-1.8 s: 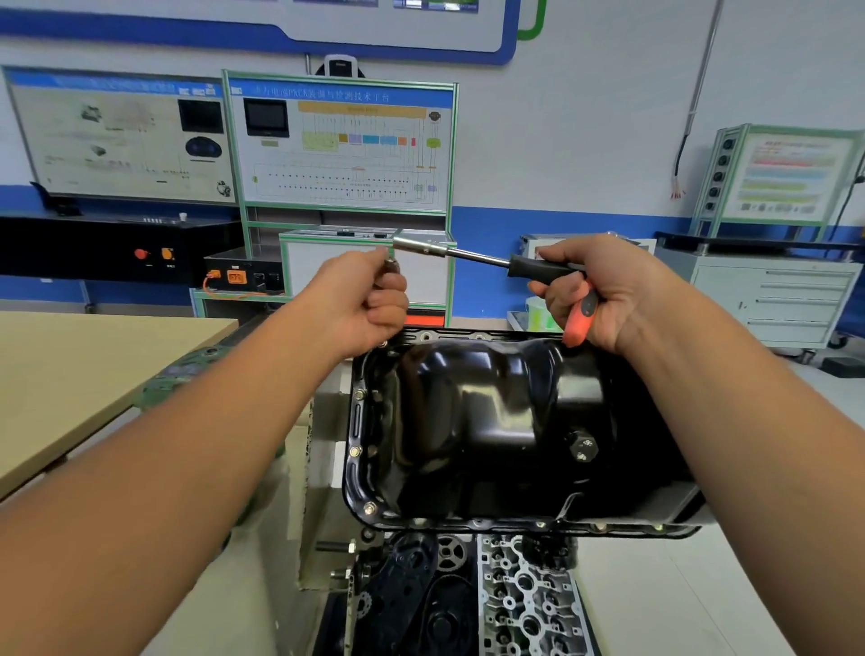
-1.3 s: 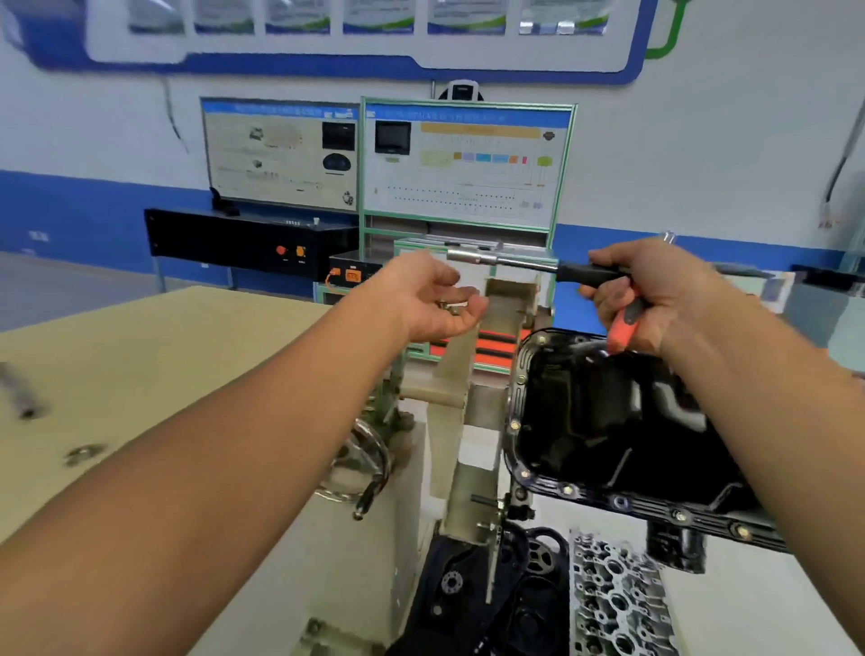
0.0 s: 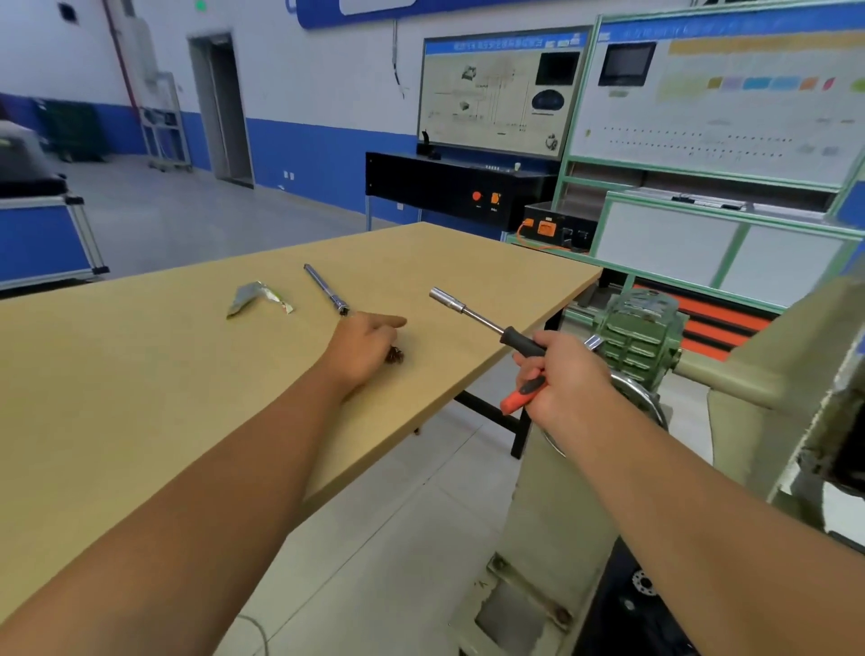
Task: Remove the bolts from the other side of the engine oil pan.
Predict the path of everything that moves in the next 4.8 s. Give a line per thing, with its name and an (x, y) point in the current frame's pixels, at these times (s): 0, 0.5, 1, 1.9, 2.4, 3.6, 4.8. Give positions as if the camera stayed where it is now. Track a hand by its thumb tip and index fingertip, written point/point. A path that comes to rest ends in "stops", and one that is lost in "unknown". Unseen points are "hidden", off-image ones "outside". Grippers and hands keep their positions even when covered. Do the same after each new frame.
red-handled ratchet wrench: (537, 384) (651, 398) outside outside outside outside hidden
black-handled socket driver: (500, 331) (596, 336) outside outside outside outside hidden
left hand: (383, 334)/(404, 326) (419, 288)/(436, 291) outside outside outside outside outside
right hand: (526, 343)/(519, 348) (636, 347)/(633, 353) outside outside outside outside outside

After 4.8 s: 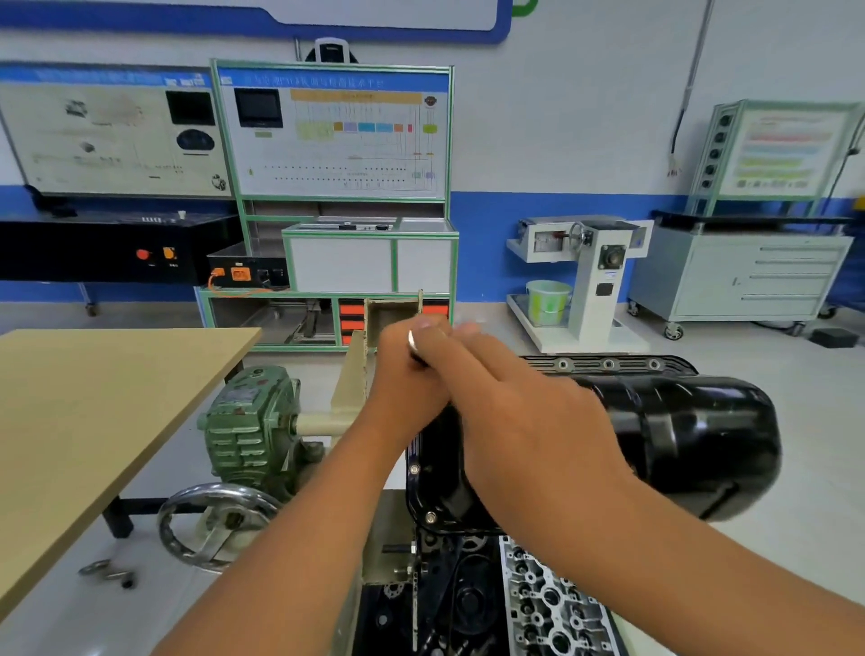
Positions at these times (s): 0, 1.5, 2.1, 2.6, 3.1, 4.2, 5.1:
red-handled ratchet wrench: hidden (514, 292) (503, 333) (573, 313) (484, 396) (503, 374) (520, 418)
black-handled socket driver: hidden (435, 353) (445, 337) (413, 344) (440, 370) (462, 350) (452, 339)
left hand: (471, 332)/(455, 359) (474, 348)/(457, 338) (459, 350)/(476, 327) (449, 359)/(415, 339) (429, 382)/(441, 357) (450, 369)/(471, 332) (442, 358)/(464, 323)
right hand: (484, 438)/(419, 339) (484, 245)/(527, 267) (467, 350)/(472, 330) (489, 228)/(475, 219) (410, 364)/(453, 377) (443, 360)/(461, 335) (435, 348)/(439, 317)

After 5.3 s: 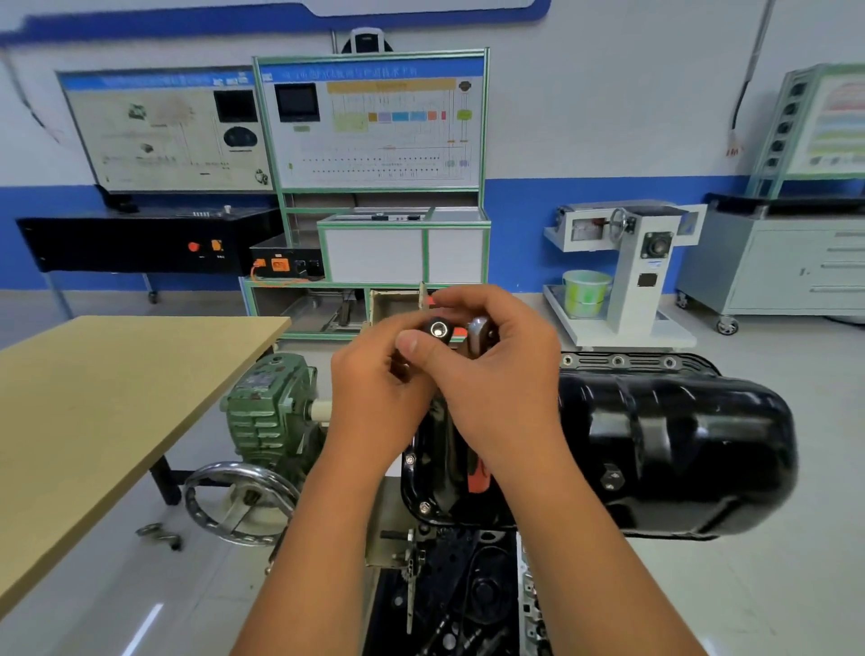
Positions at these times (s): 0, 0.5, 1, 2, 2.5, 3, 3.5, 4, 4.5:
red-handled ratchet wrench: (478, 413) (491, 401) (481, 342) (580, 318) hidden hidden hidden hidden hidden
black-handled socket driver: (438, 331) (437, 323) (445, 329) hidden hidden hidden (419, 360) (433, 361) (463, 345)
left hand: (427, 360)/(446, 313) (425, 351)/(447, 320) (435, 349)/(458, 323) (429, 373)/(445, 386) (417, 378)/(423, 374) (425, 369)/(418, 377) (424, 362)/(424, 367) (431, 360)/(430, 355) (421, 372)/(431, 348)
right hand: (404, 338)/(426, 304) (411, 334)/(425, 309) (427, 336)/(436, 319) (475, 367)/(443, 371) unknown

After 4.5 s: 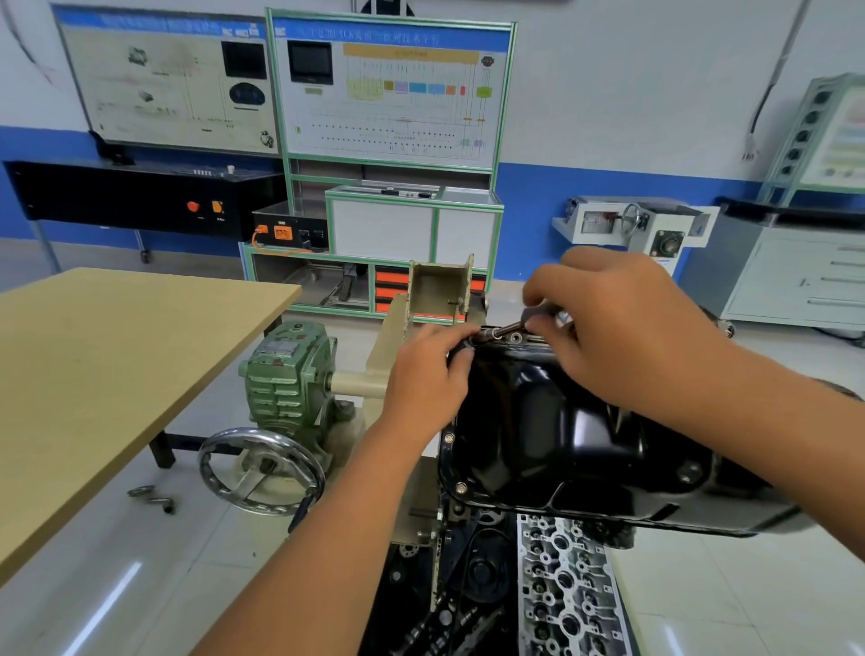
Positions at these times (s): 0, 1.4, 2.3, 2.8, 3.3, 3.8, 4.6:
red-handled ratchet wrench: hidden (638, 272) (611, 291) (609, 298) (606, 300) stops
black-handled socket driver: (524, 322) (561, 246) (541, 254) (540, 265) (537, 270) (537, 271) (533, 276)
small oil pan bolt: hidden (473, 340) (474, 339) (472, 341) (472, 339) (474, 340) (420, 339)
left hand: (467, 348)/(479, 324) (468, 345)/(479, 330) (461, 341)/(483, 322) (463, 342)/(487, 332) (472, 344)/(485, 334) (472, 346)/(473, 335) (411, 335)/(424, 333)
right hand: (536, 315)/(537, 306) (589, 217)/(613, 211) (576, 243)/(596, 244) (575, 257)/(597, 258) (570, 262)/(592, 262) stops

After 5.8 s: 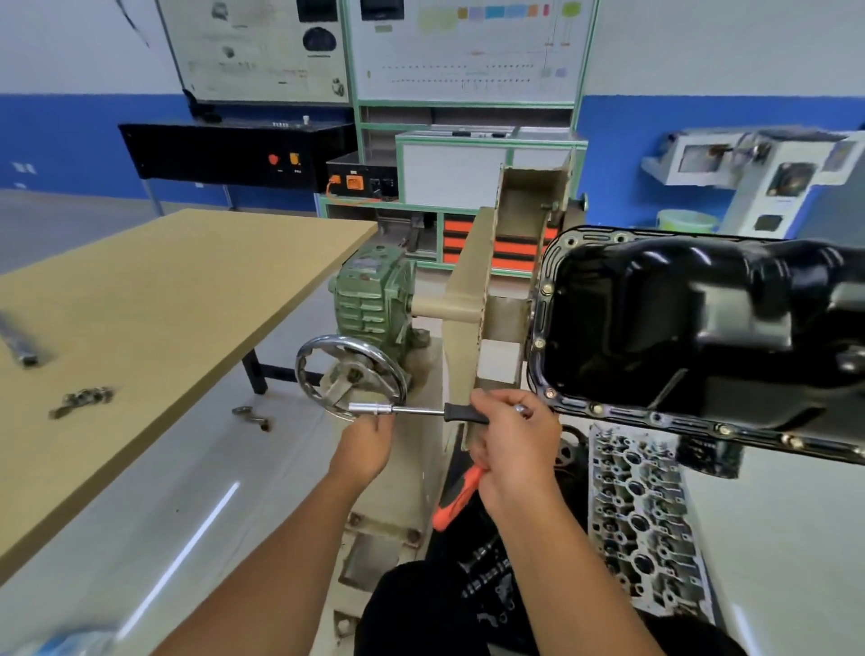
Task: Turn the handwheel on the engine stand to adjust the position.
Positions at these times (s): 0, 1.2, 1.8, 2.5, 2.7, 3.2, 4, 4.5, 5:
red-handled ratchet wrench: (477, 471) (501, 490) (430, 497) (482, 491) (470, 487) (445, 481) (439, 449) (435, 438) (437, 446)
black-handled socket driver: (439, 411) (457, 421) (389, 436) (442, 426) (432, 421) (413, 415) (405, 388) (399, 377) (401, 385)
engine block with black oil pan: (723, 338) (725, 344) (645, 334) (644, 309) (629, 302) (566, 303) (546, 289) (572, 282) (555, 282)
left hand: (383, 408)/(387, 444) (344, 358)/(344, 390) (364, 438)/(352, 464) (330, 426)/(327, 452) (298, 360)/(294, 402) (362, 377)/(362, 416) (360, 375)/(364, 405) (341, 424)/(336, 462) (291, 361)/(299, 400)
right hand: (472, 399)/(484, 403) (491, 410)/(511, 412) (418, 422)/(436, 422) (474, 415)/(489, 419) (464, 409)/(480, 412) (447, 406)/(460, 411) (438, 380)/(454, 383) (434, 365)/(450, 368) (435, 372)/(449, 375)

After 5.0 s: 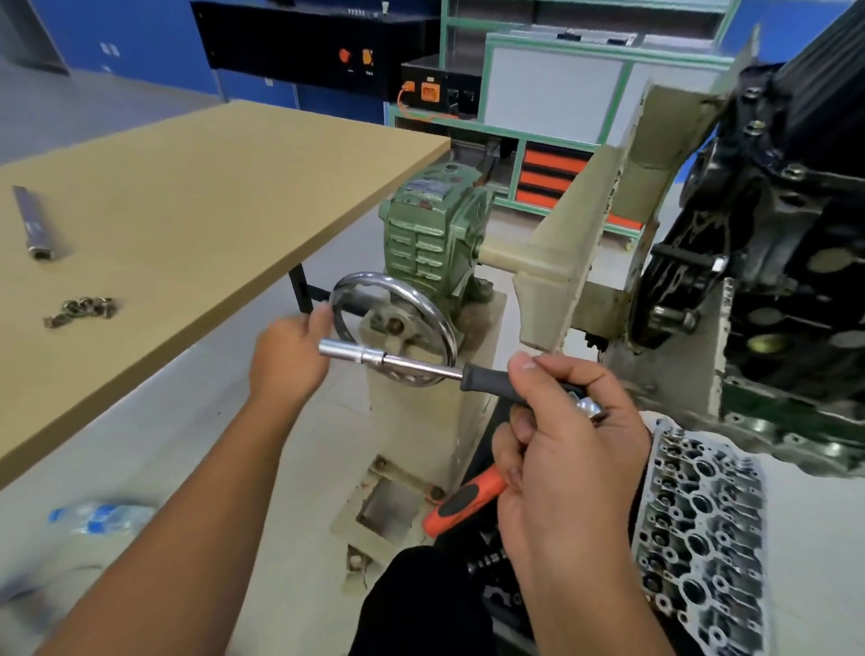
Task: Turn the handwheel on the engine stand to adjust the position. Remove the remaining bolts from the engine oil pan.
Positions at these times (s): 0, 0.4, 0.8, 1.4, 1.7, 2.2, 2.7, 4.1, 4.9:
red-handled ratchet wrench: (496, 477) (525, 512) (559, 529) (525, 506) (452, 457) (252, 429) (312, 398) outside hidden
black-handled socket driver: (457, 375) (470, 390) (488, 403) (461, 381) (395, 355) (200, 365) (233, 291) outside outside
engine block with black oil pan: (777, 257) (854, 242) outside outside outside stops
left hand: (322, 300)/(328, 348) (320, 314)/(326, 355) (410, 390)/(397, 424) (375, 305)/(351, 356) (185, 307)/(209, 307) (7, 324)/(13, 309) (19, 207)/(83, 224) outside unknown
right hand: (510, 363)/(533, 376) (528, 372)/(564, 390) (547, 376)/(581, 395) (520, 359)/(547, 374) (448, 335)/(473, 344) (246, 364)/(269, 363) (300, 259)/(315, 258) outside unknown

